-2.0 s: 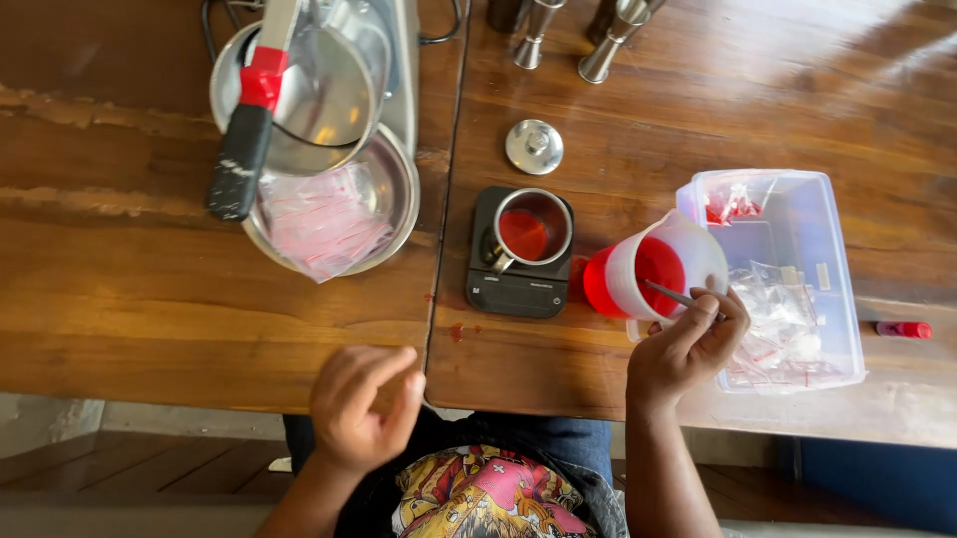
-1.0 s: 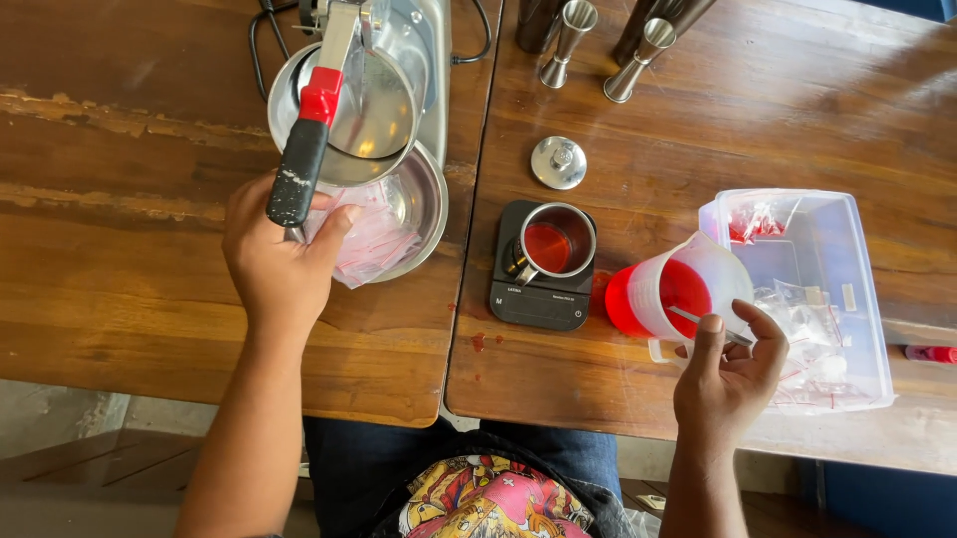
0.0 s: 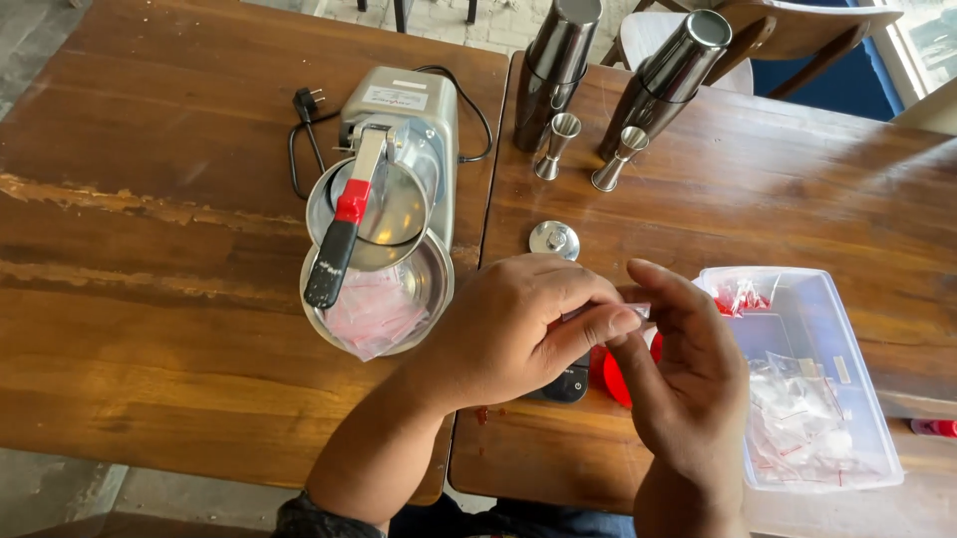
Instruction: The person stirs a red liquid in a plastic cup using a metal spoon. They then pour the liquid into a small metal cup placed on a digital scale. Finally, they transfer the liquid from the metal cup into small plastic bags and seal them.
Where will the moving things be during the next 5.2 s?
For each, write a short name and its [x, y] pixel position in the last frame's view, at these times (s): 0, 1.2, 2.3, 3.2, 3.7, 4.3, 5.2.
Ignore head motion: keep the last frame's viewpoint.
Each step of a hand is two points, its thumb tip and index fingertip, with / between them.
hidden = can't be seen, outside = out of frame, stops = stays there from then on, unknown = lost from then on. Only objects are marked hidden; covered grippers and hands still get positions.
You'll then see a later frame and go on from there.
small clear zip bag: [625, 314] [580, 309] [598, 268] [588, 270] [584, 272] [574, 282] [587, 272]
left hand: [627, 316]/[617, 320] [612, 284]/[576, 284] [576, 286]/[610, 224] [566, 309]/[573, 227] [586, 276]/[591, 282] [575, 269]/[571, 272] [590, 286]/[598, 245]
right hand: [616, 325]/[640, 270] [601, 277]/[594, 254] [619, 274]/[617, 268] [625, 287]/[612, 285] [594, 284]/[592, 281] [585, 301]/[593, 297] [613, 294]/[616, 287]

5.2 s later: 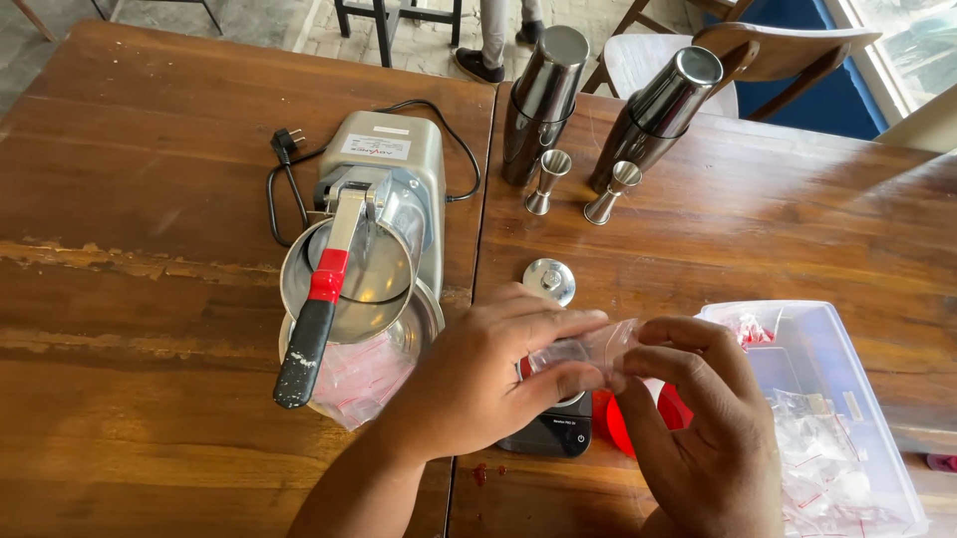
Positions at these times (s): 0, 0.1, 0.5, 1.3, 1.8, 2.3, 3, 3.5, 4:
small clear zip bag: [592, 351] [588, 359] [562, 324] [553, 324] [560, 316] [555, 302] [601, 362] [615, 372] [607, 377]
left hand: [598, 376]/[604, 322] [604, 378]/[610, 345] [555, 330]/[570, 304] [549, 321]/[552, 321] [558, 315]/[561, 307] [544, 295]/[553, 286] [592, 355]/[595, 353] [579, 372]/[608, 359] [606, 367]/[615, 360]
right hand: [622, 371]/[624, 365] [615, 373]/[616, 369] [720, 435]/[658, 439] [636, 429]/[653, 399] [637, 399]/[649, 332] [650, 383]/[661, 332] [601, 382]/[606, 358] [640, 379]/[633, 382] [616, 385]/[615, 394]

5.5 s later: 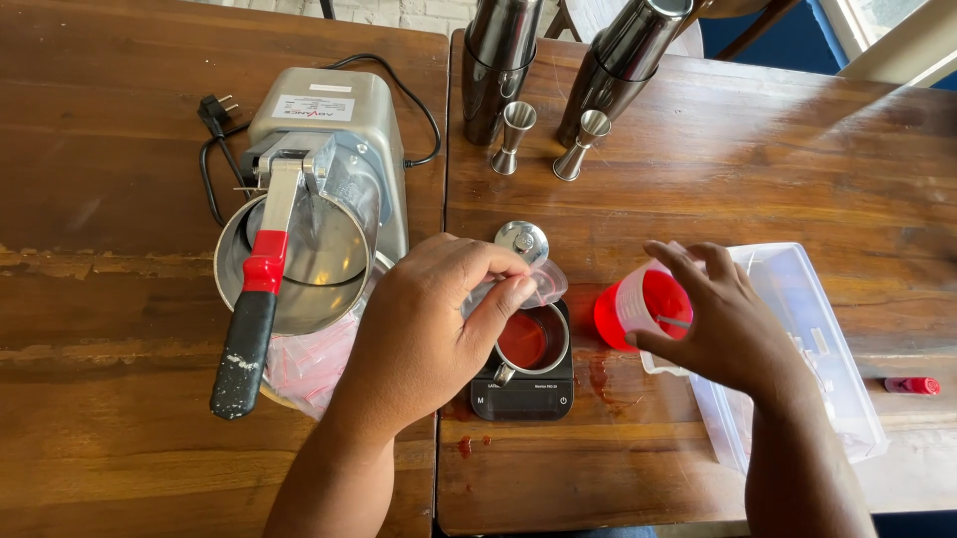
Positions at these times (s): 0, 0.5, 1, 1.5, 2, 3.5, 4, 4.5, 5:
small clear zip bag: [535, 285] [537, 294] [537, 302] [536, 278] [533, 291] [554, 335] [465, 335] [465, 337] [475, 335]
left hand: [524, 278]/[519, 282] [520, 290]/[526, 296] [527, 291]/[525, 290] [513, 269]/[513, 272] [521, 280]/[516, 281] [560, 329]/[561, 314] [460, 353]/[451, 345] [455, 358]/[450, 348] [464, 350]/[462, 340]
right hand: [637, 341]/[651, 247] [631, 340]/[647, 228] [595, 366]/[604, 284] [533, 326]/[537, 334] [558, 322]/[591, 260] [566, 351]/[574, 340] [502, 402]/[534, 395] [491, 385]/[528, 408] [539, 376]/[534, 386]

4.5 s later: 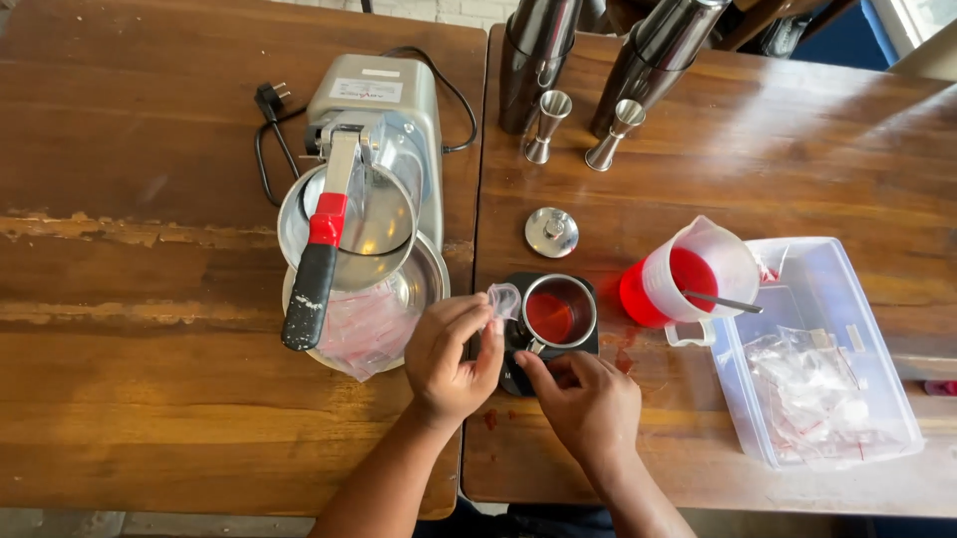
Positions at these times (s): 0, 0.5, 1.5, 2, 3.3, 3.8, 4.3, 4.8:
small steel cup with handle: [558, 312] [557, 309] [597, 259] [583, 254] [564, 251] [553, 251] [549, 251] [543, 251]
small clear zip bag: [502, 302] [511, 303] [541, 282] [534, 279] [517, 287] [518, 286] stops
left hand: [492, 321]/[488, 311] [499, 316]/[498, 307] [532, 289]/[536, 286] [527, 287]/[526, 283] [525, 288]/[522, 284] stops
right hand: [520, 358]/[555, 383] [568, 350]/[562, 361] [621, 306]/[628, 326] [607, 298]/[617, 316] [595, 300]/[598, 301] [584, 304]/[585, 304] [576, 307]/[579, 305] [567, 310]/[579, 326]

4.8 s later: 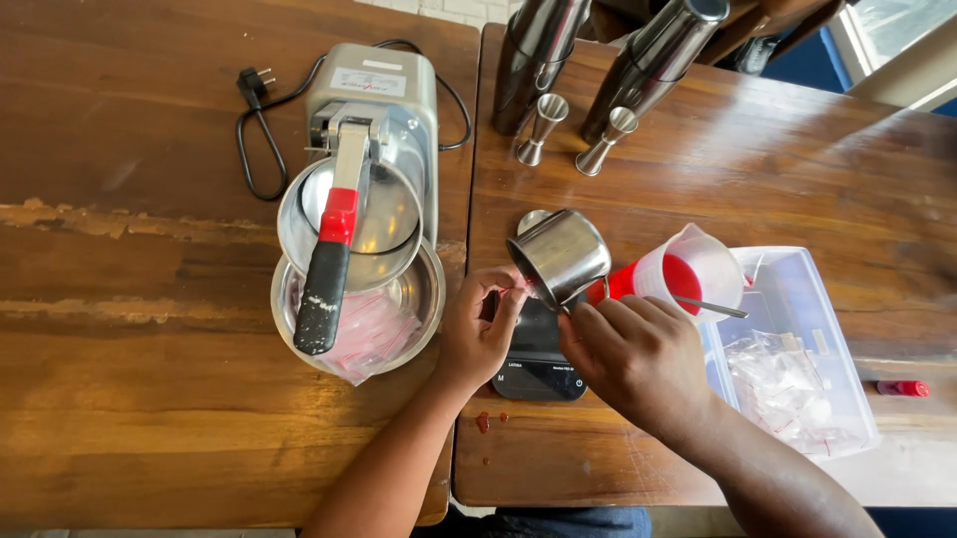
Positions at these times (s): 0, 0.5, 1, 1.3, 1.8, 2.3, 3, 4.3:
small steel cup with handle: [561, 257] [563, 261] [621, 299] [597, 310] [593, 303] [572, 304] [574, 312] [701, 315]
small clear zip bag: [516, 282] [511, 283] [511, 292] [528, 250] [577, 233] [562, 236] [592, 268] [634, 272]
left hand: [519, 288]/[516, 285] [518, 288]/[512, 285] [496, 298]/[496, 282] [505, 230]/[513, 222] [603, 230]/[604, 214] [581, 224]/[577, 229] [598, 255]/[599, 247] [643, 269]/[641, 258]
right hand: [573, 315]/[584, 331] [577, 309]/[581, 319] [617, 342]/[608, 357] [592, 348]/[588, 367] [586, 346]/[582, 361] [577, 349]/[570, 359] [569, 351]/[562, 351] [653, 270]/[650, 268]

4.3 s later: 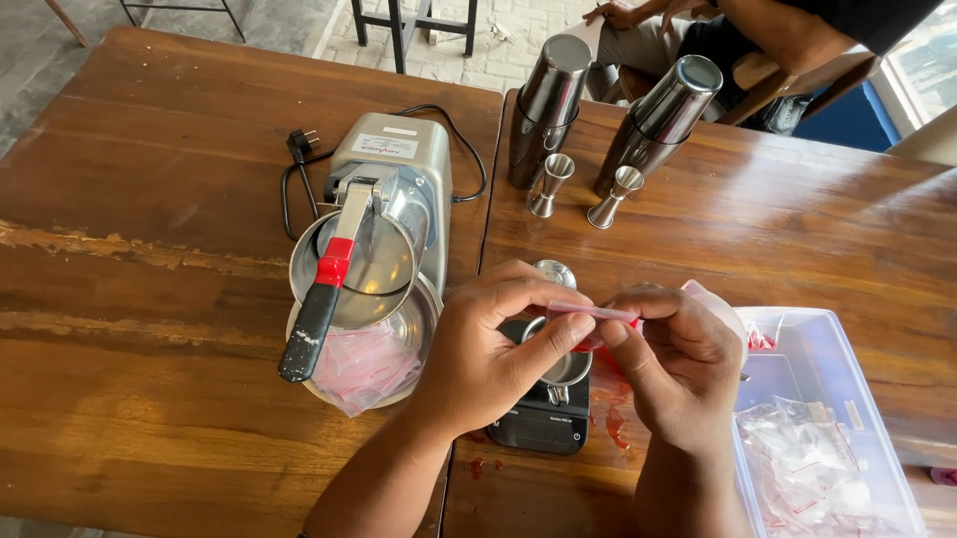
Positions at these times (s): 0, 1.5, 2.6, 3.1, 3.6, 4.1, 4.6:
small clear zip bag: [589, 323] [604, 335] [618, 338] [619, 331] [605, 332] [592, 333] [597, 326]
left hand: [589, 320]/[591, 310] [600, 319]/[607, 321] [610, 344]/[623, 303] [631, 346]/[576, 345] [611, 358]/[589, 331] [578, 303]/[575, 329] [595, 318]/[592, 310]
right hand: [612, 322]/[612, 320] [628, 331]/[627, 323] [638, 325]/[636, 330] [636, 322]/[637, 333] [624, 322]/[629, 332] [631, 319]/[606, 315] [628, 314]/[625, 316]

